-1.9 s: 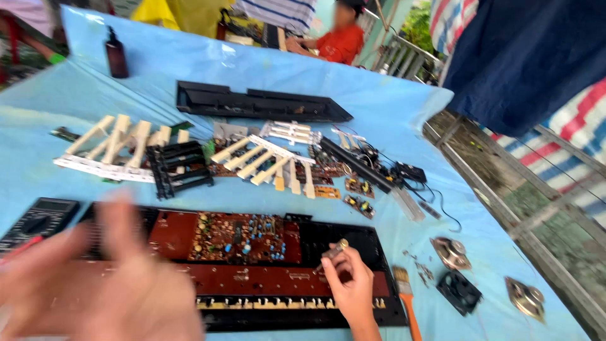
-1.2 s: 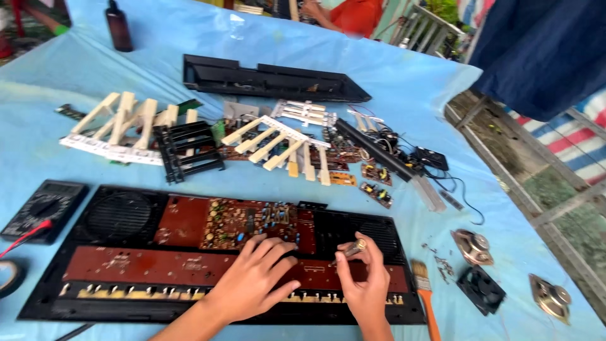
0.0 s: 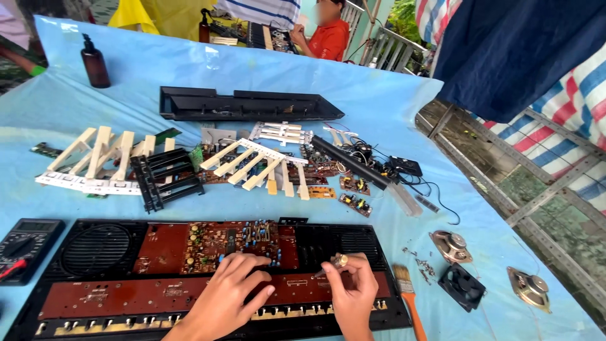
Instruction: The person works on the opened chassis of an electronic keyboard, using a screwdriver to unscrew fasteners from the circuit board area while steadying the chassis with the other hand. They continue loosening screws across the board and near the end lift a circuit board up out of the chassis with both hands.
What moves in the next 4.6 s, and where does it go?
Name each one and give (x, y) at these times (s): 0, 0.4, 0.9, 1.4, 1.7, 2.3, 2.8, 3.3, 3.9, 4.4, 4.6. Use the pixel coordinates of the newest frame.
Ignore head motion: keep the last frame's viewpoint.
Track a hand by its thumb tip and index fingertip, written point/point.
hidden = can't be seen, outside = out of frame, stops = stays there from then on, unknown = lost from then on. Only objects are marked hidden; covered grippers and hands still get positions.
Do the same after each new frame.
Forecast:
right hand: (328, 264)/(336, 264) (321, 266)/(329, 266) (326, 267)/(325, 262) (332, 265)/(325, 258) (327, 270)/(328, 260) (330, 270)/(323, 264) (330, 269)/(322, 279) (333, 267)/(323, 264) (323, 271)/(330, 263) (322, 273)/(319, 262) (320, 272)/(325, 254)

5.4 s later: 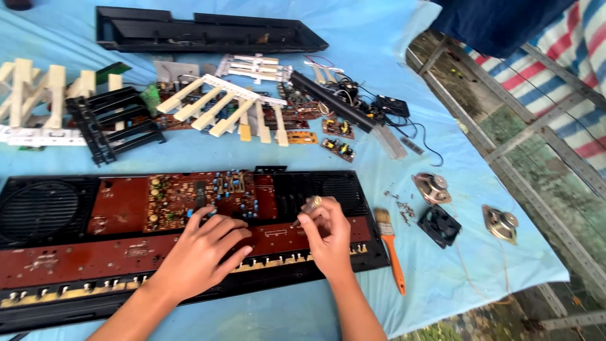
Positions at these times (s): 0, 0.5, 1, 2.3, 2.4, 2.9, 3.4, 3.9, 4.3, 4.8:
small screwdriver with clear handle and brass cap: (307, 207) (339, 200) (375, 196) (385, 202) (385, 201) (385, 203) (384, 202) stops
right hand: (303, 217)/(308, 204) (338, 205)/(348, 191) (382, 197)/(403, 181) (393, 196)/(410, 191) (392, 196)/(410, 190) (392, 197)/(408, 190) (392, 198)/(407, 189) (385, 198)/(401, 196) (389, 200)/(400, 189) (393, 196)/(403, 185)

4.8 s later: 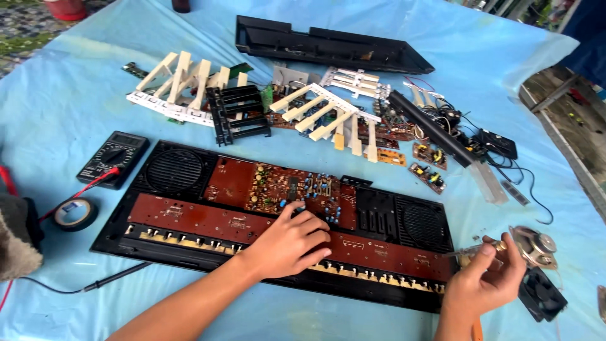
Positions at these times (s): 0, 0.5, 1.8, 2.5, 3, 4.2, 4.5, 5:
small screwdriver with clear handle and brass cap: (473, 250) (469, 247) (378, 187) (377, 206) (367, 214) (386, 221) stops
brown circuit board with blue capacitors: (294, 193) (294, 193) (300, 195) (325, 167) (321, 191) (330, 202) (329, 206) (334, 209)
left hand: (330, 251)/(326, 242) (327, 252)/(323, 242) (288, 205)/(256, 166) (296, 191)/(273, 143) (285, 193)/(273, 155) (284, 208)/(278, 174) (281, 215)/(282, 184) (286, 214)/(288, 190)
right hand: (492, 247)/(508, 238) (479, 242)/(487, 234) (373, 181)/(370, 171) (359, 197)/(373, 180) (359, 211)/(366, 203) (374, 219)/(381, 216) (376, 219)/(380, 215) (375, 216)/(379, 208)

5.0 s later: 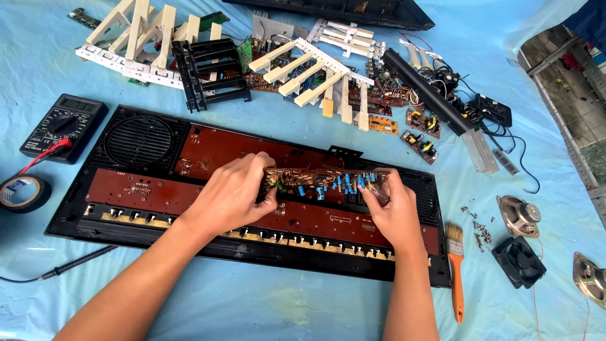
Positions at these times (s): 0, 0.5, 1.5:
small screwdriver with clear handle and brass cap: (376, 192) (376, 192) (393, 197)
brown circuit board with blue capacitors: (322, 182) (323, 181) (340, 185)
left hand: (268, 188)/(271, 163) (267, 191)/(270, 161) (283, 191)/(286, 165)
right hand: (365, 189)/(370, 180) (366, 189)/(371, 184) (387, 194)/(390, 186)

